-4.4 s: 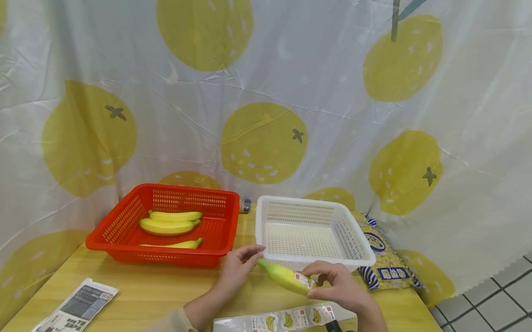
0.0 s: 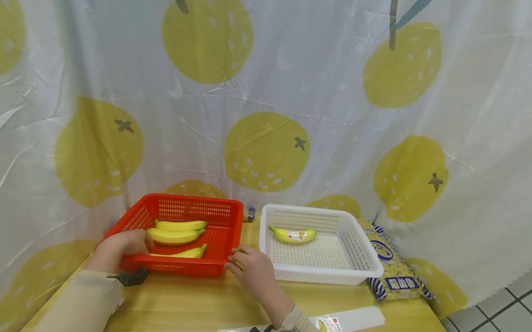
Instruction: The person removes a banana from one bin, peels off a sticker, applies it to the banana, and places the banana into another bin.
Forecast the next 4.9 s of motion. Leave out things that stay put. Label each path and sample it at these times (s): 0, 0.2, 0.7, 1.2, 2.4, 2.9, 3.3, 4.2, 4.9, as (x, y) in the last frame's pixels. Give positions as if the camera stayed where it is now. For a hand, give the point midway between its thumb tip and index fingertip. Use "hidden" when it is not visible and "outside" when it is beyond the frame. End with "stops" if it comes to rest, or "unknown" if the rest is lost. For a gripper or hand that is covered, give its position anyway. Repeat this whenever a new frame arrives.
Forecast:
large yellow banana: (179, 254) (180, 254) (183, 249) (184, 242) (186, 237) (206, 255) (229, 301) (234, 313) (233, 312)
white sticker backing strip: (328, 324) (328, 324) (328, 324) (328, 324) (328, 324) (328, 324) (282, 331) (281, 331) outside
right hand: (220, 264) (220, 264) (220, 264) (220, 264) (223, 265) (265, 308) (279, 331) outside outside

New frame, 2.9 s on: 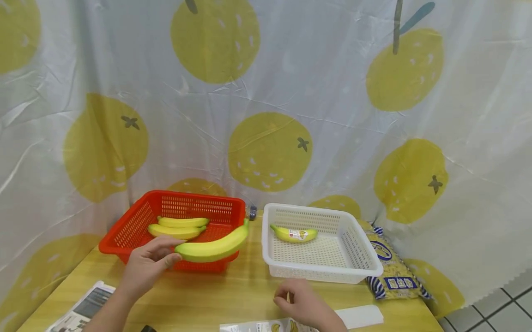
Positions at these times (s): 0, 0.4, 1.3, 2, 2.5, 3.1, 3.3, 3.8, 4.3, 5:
large yellow banana: (213, 250) (235, 294) (238, 306) (239, 305) (241, 311) stops
white sticker backing strip: (291, 326) (283, 326) (283, 326) (293, 329) (291, 323) (276, 323) (276, 322) (264, 315) (263, 310) (266, 304)
banana picture sticker: (271, 327) (270, 328) (270, 329) (268, 331) (267, 320) (253, 303) (252, 302) (254, 306) (251, 302) (249, 298)
left hand: (176, 251) (197, 282) (202, 295) (204, 295) (208, 289) (242, 307) (243, 305) (240, 300) (238, 297) (232, 289)
right hand: (267, 304) (281, 326) (275, 328) (271, 329) (271, 315) (258, 305) stops

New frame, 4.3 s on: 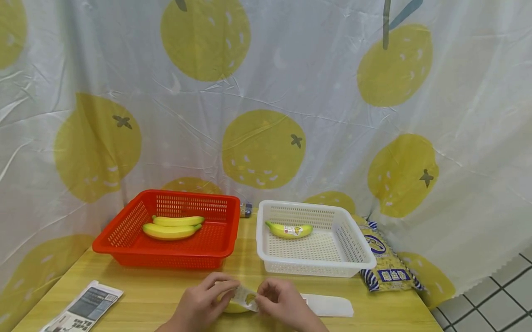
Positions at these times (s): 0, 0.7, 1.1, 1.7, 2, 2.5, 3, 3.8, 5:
white sticker backing strip: (257, 304) (260, 298) (258, 298) (296, 301) (296, 301) (296, 297) (297, 295) (295, 292) (297, 290)
left hand: (232, 292) (227, 285) (234, 294) (238, 309) (237, 308) (238, 309) (237, 308) (236, 308) (232, 306)
right hand: (250, 302) (251, 300) (248, 301) (239, 306) (239, 306) (240, 306) (240, 306) (240, 308) (244, 304)

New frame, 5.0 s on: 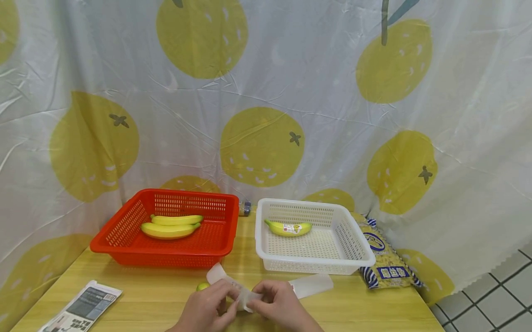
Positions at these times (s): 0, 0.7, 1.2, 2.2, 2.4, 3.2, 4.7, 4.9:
white sticker backing strip: (296, 288) (297, 293) (298, 289) (302, 285) (310, 284) (315, 284) (298, 282) (298, 282)
banana picture sticker: (236, 293) (233, 288) (233, 285) (234, 286) (234, 285) (233, 282) (235, 297) (235, 297)
left hand: (231, 305) (231, 297) (228, 294) (222, 290) (221, 289) (222, 290) (226, 294) (226, 294)
right hand: (243, 303) (243, 302) (246, 301) (255, 296) (260, 290) (270, 279) (238, 298) (237, 298)

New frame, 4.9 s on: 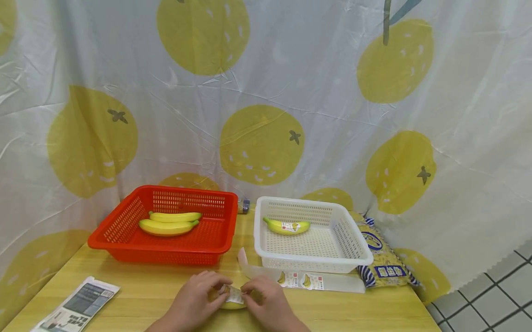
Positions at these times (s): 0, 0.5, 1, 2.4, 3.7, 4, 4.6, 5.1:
large yellow banana: (232, 302) (231, 300) (230, 301) (230, 301) (228, 304) (232, 310) (258, 316) (276, 317)
banana picture sticker: (234, 295) (231, 291) (230, 292) (232, 295) (231, 299) (238, 306) (268, 315) (286, 316)
left hand: (224, 291) (227, 293) (225, 290) (220, 300) (224, 303) (225, 293) (252, 256) (257, 252)
right hand: (236, 296) (230, 295) (230, 301) (233, 300) (230, 303) (238, 310) (267, 318) (286, 319)

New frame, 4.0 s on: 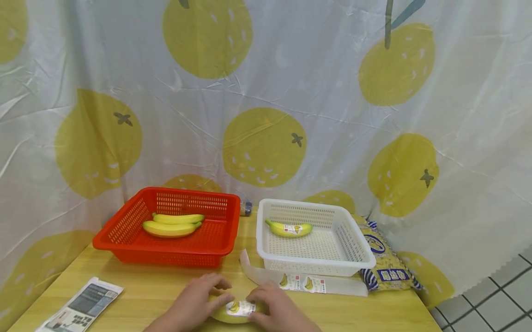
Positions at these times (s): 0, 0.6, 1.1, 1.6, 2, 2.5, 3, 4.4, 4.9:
large yellow banana: (234, 312) (260, 318) (278, 319) (296, 233) (287, 234) (287, 244) (287, 242) (285, 238) (285, 238)
banana picture sticker: (240, 308) (270, 317) (288, 318) (305, 233) (291, 232) (292, 242) (291, 240) hidden (292, 237)
left hand: (227, 295) (254, 258) (259, 254) (259, 255) (259, 255) (260, 255) (259, 255) (251, 244) (169, 202)
right hand: (240, 312) (269, 320) (288, 321) (303, 241) (291, 236) (292, 247) (293, 246) (265, 228) (217, 250)

